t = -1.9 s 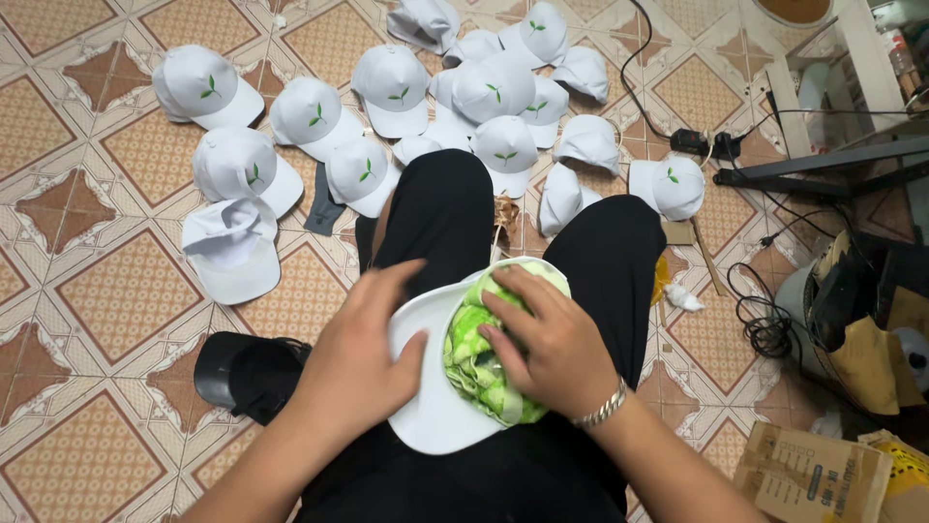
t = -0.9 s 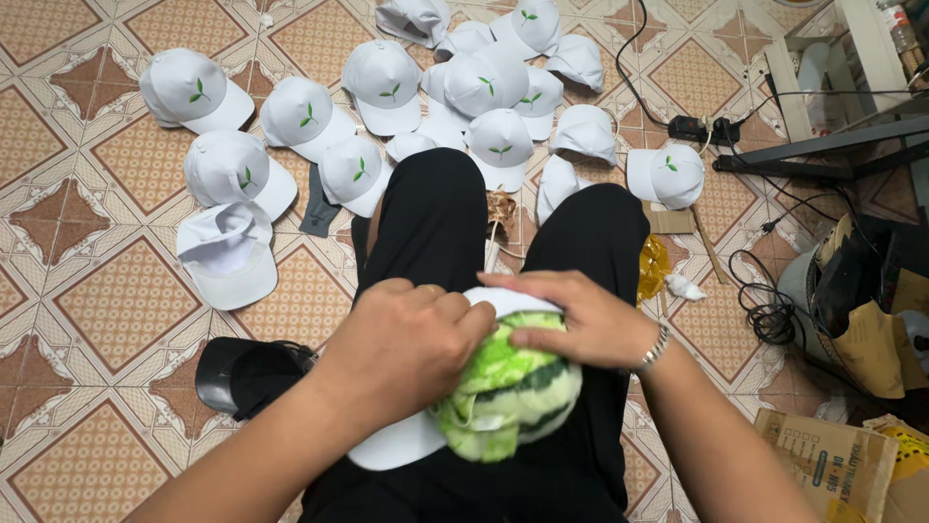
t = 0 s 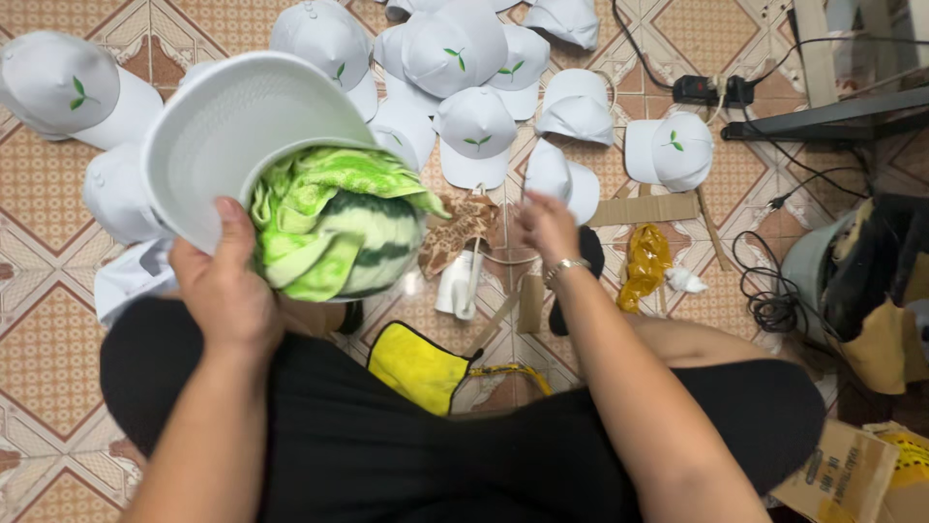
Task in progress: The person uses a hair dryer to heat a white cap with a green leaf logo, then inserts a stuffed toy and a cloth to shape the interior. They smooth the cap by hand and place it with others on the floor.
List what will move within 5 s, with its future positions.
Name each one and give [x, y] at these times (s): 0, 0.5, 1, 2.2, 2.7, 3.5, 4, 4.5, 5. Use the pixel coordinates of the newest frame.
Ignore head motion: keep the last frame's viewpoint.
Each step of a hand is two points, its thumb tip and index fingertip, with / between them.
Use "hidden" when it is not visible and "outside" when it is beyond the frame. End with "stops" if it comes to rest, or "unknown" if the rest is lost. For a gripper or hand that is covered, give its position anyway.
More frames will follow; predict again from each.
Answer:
white cap with green leaf logo: [276, 167] [294, 154] [359, 263] [420, 485] [436, 463] [431, 453] [418, 501] outside outside
green patterned cloth: [312, 211] [320, 197] [377, 309] hidden outside outside outside outside hidden
watermelon plush toy: [370, 244] [371, 225] [433, 348] outside hidden hidden hidden hidden outside
brown patterned cloth: [459, 230] [465, 203] [574, 255] outside [470, 490] [491, 463] [470, 518] outside outside
left hand: [230, 195]/[246, 181] [250, 176]/[274, 188] [293, 286]/[337, 271] outside/[379, 488] outside/[376, 501] outside/[381, 501] outside/[365, 522] outside outside/[318, 500]
right hand: [524, 205]/[519, 198] [501, 184]/[495, 182] [821, 170]/[716, 170] outside/[437, 502] outside/[413, 495] [392, 521]/outside outside outside [456, 499]/[451, 480]

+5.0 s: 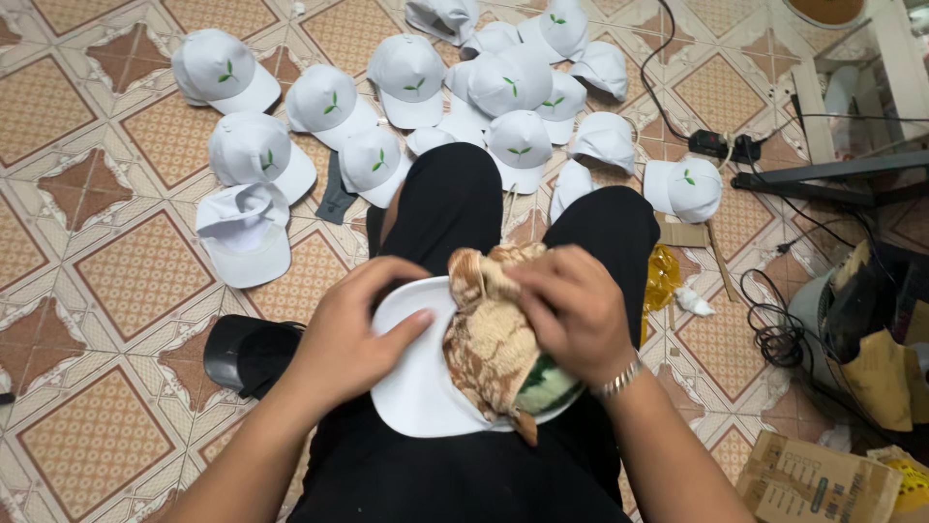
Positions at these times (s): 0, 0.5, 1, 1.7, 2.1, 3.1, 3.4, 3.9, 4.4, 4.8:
white cap with green leaf logo: [443, 356] [465, 379] [456, 367] [504, 363] [503, 362] [540, 308] [531, 359] [540, 331] [527, 281] [505, 386]
watermelon plush toy: [544, 385] hidden hidden hidden hidden [489, 394] [489, 387] [489, 376] [489, 365] hidden
brown patterned cloth: [491, 334] [558, 294] [505, 310] [629, 350] [620, 371] [503, 354] [516, 343] [537, 324] [556, 307] [587, 397]
left hand: [425, 322]/[418, 286] [483, 307]/[472, 314] [460, 294]/[457, 296] [540, 434]/[553, 405] [478, 478]/[511, 439] [514, 317]/[537, 294] [532, 405]/[580, 361] [526, 403]/[541, 352] [512, 289]/[533, 270] [455, 415]/[483, 396]
right hand: [515, 293]/[514, 275] [516, 350]/[513, 324] [513, 333]/[511, 288] [571, 397]/[618, 371] [523, 385]/[575, 307] [508, 362]/[511, 339] [521, 396]/[515, 373] [524, 426]/[526, 393] [507, 348]/[498, 330] [534, 440]/[539, 398]

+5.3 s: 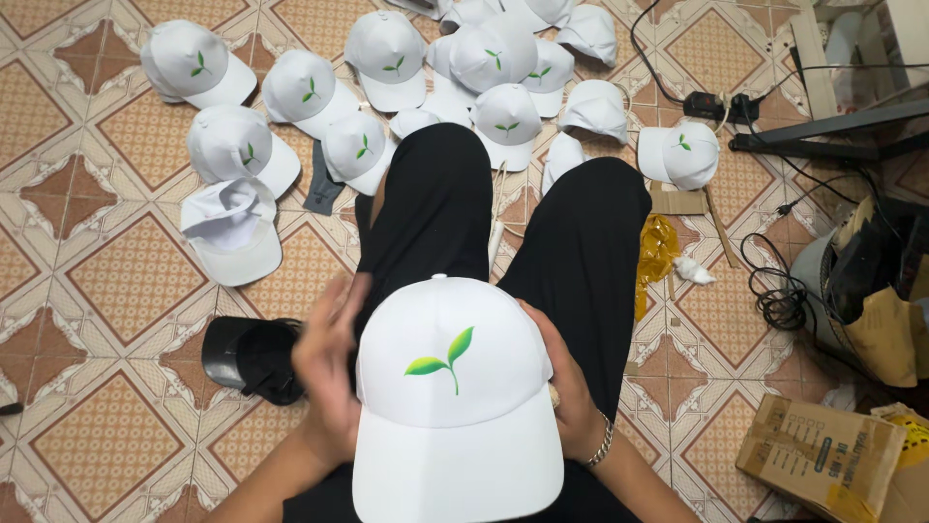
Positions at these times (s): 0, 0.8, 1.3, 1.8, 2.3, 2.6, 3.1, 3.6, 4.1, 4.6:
white cap with green leaf logo: [454, 389] [503, 332] [437, 280] [468, 281] [416, 318] [449, 331] [447, 332] [466, 316] [463, 301] [531, 356]
green patterned cloth: hidden hidden hidden [517, 384] [490, 361] [513, 348] [521, 307] [561, 307] hidden hidden
watermelon plush toy: hidden hidden hidden hidden [484, 395] [497, 380] [504, 351] [544, 349] [545, 337] hidden
brown patterned cloth: hidden hidden [515, 350] [513, 349] [518, 327] [494, 323] [499, 307] [518, 297] [558, 282] hidden
left hand: [411, 393]/[369, 330] [469, 289]/[447, 214] [436, 253]/[438, 209] [432, 321]/[399, 245] [497, 284]/[499, 272] [510, 268]/[502, 266] [503, 260]/[501, 254] [491, 263]/[476, 245] [478, 283]/[469, 282] [510, 462]/[572, 412]
right hand: [499, 403]/[520, 305] [525, 302]/[530, 240] [479, 408]/[605, 353] [554, 350]/[605, 285] [525, 349]/[541, 295] [533, 334]/[546, 295] [512, 322]/[521, 281] [541, 302]/[570, 255] [451, 337]/[443, 318] [541, 365]/[588, 250]

